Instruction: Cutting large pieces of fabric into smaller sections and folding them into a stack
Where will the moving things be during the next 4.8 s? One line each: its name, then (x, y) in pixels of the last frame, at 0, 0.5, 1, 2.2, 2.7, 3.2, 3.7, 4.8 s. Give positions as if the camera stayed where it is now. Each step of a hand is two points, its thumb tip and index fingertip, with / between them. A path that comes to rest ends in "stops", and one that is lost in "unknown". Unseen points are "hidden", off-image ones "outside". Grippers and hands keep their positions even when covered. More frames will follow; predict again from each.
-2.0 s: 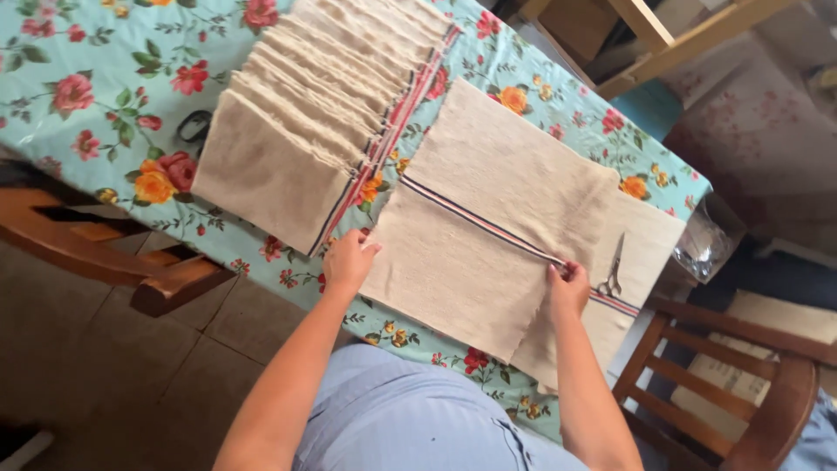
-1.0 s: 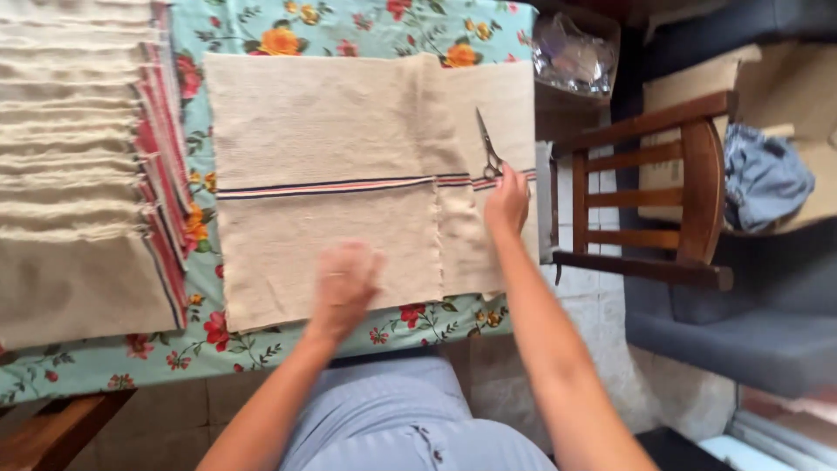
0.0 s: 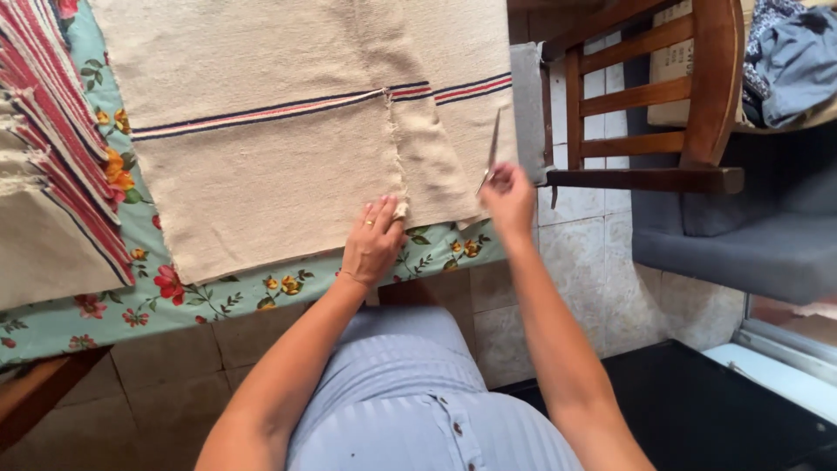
metal scissors: (492, 160) (441, 272) (427, 271) (420, 251) (418, 252) (417, 246) stops
right hand: (483, 191)/(490, 178) (439, 290)/(432, 290) (423, 290)/(416, 291) (415, 270)/(409, 270) (415, 272)/(409, 272) (412, 272)/(409, 269) (411, 272)/(410, 270) (408, 266)/(409, 265)

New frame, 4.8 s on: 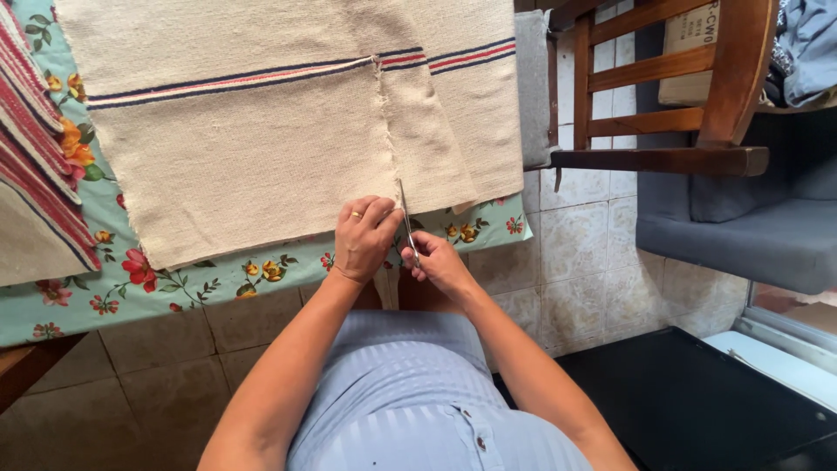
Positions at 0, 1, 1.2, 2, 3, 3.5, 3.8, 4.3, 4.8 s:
metal scissors: (408, 225) (408, 225) (407, 222) (408, 219) (409, 194) (409, 203) stops
small cream cloth piece with stripe: (250, 161) (250, 161) (250, 161) (250, 161) (229, 159) (244, 171) (248, 175) (259, 237) (251, 47)
left hand: (394, 211)/(399, 212) (396, 214)/(399, 211) (398, 217)/(399, 210) (396, 218)/(398, 211) (294, 194)/(290, 189) (338, 217)/(349, 209) (280, 252)/(301, 236) outside outside
right hand: (400, 250)/(401, 248) (396, 237)/(398, 241) (396, 231)/(397, 236) (394, 224)/(398, 228) (401, 234)/(426, 226) (386, 170)/(380, 107) (364, 119)/(353, 111) (416, 99)/(418, 59) outside

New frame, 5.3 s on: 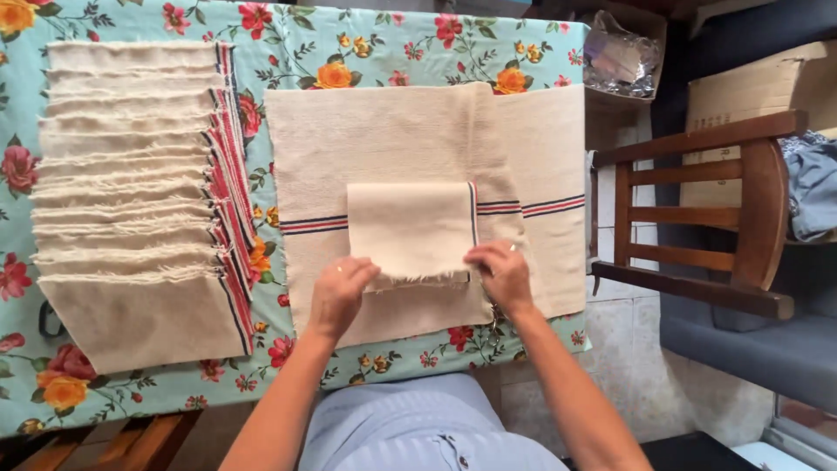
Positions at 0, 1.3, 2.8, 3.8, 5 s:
small cream cloth piece with stripe: (412, 235) (410, 243) (407, 250) (416, 252) (175, 331)
left hand: (367, 270)/(377, 272) (367, 288)/(364, 297) (399, 235)/(377, 202) (377, 260)/(360, 256) (100, 330)/(93, 318)
right hand: (473, 258)/(465, 263) (475, 281)/(473, 286) (408, 251)/(436, 208) (446, 254)/(453, 245) (213, 316)/(215, 305)

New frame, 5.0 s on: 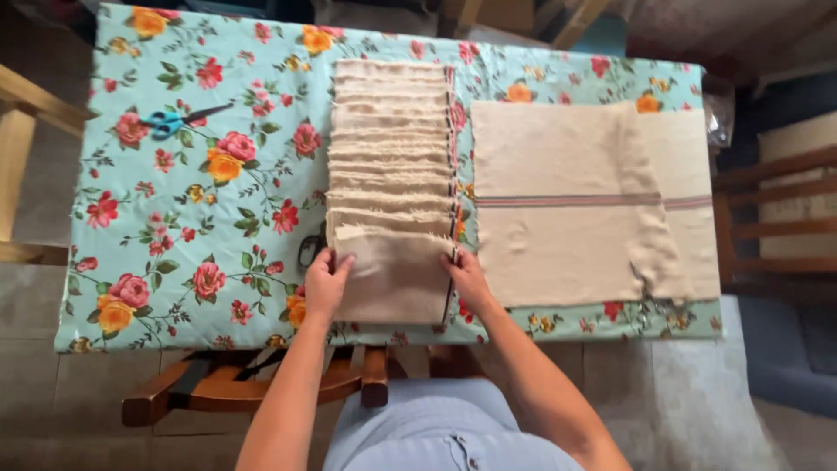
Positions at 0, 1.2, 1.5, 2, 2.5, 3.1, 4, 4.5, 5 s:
metal scissors: (646, 289) (646, 289) (646, 289) (646, 289) (646, 289) (646, 289) (670, 324) (679, 325) (659, 310)
left hand: (356, 262)/(344, 255) (389, 310)/(384, 264) (380, 294)/(360, 253) (580, 353)/(563, 338) (636, 338)/(639, 321) (629, 296)/(629, 298) (633, 292)/(635, 297) (643, 282)/(645, 284) (652, 282)/(656, 283)
right hand: (439, 259)/(440, 251) (397, 312)/(413, 263) (439, 322)/(453, 279) (581, 352)/(598, 337) (681, 348)/(683, 334) (666, 323)/(675, 308) (696, 343)/(693, 327) (691, 349)/(683, 339) (666, 322)/(658, 332)

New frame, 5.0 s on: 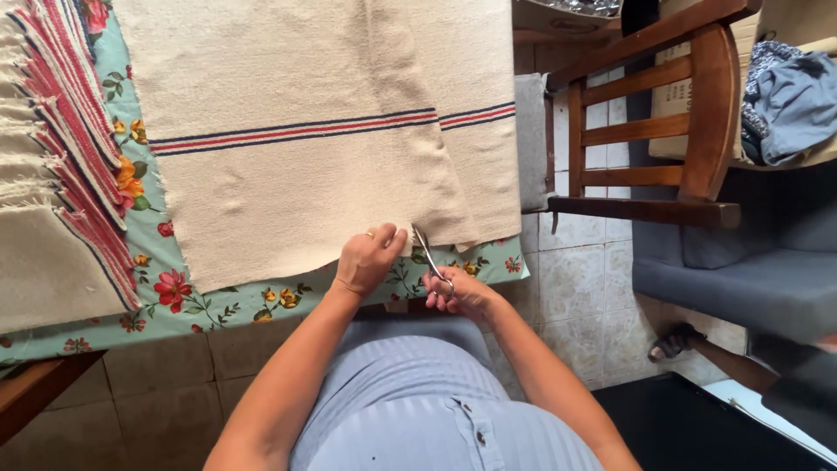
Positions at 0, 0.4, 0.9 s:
metal scissors: (430, 259) (421, 244) (418, 237)
right hand: (424, 278)/(427, 287) (414, 254)/(414, 270) (408, 247)/(410, 260)

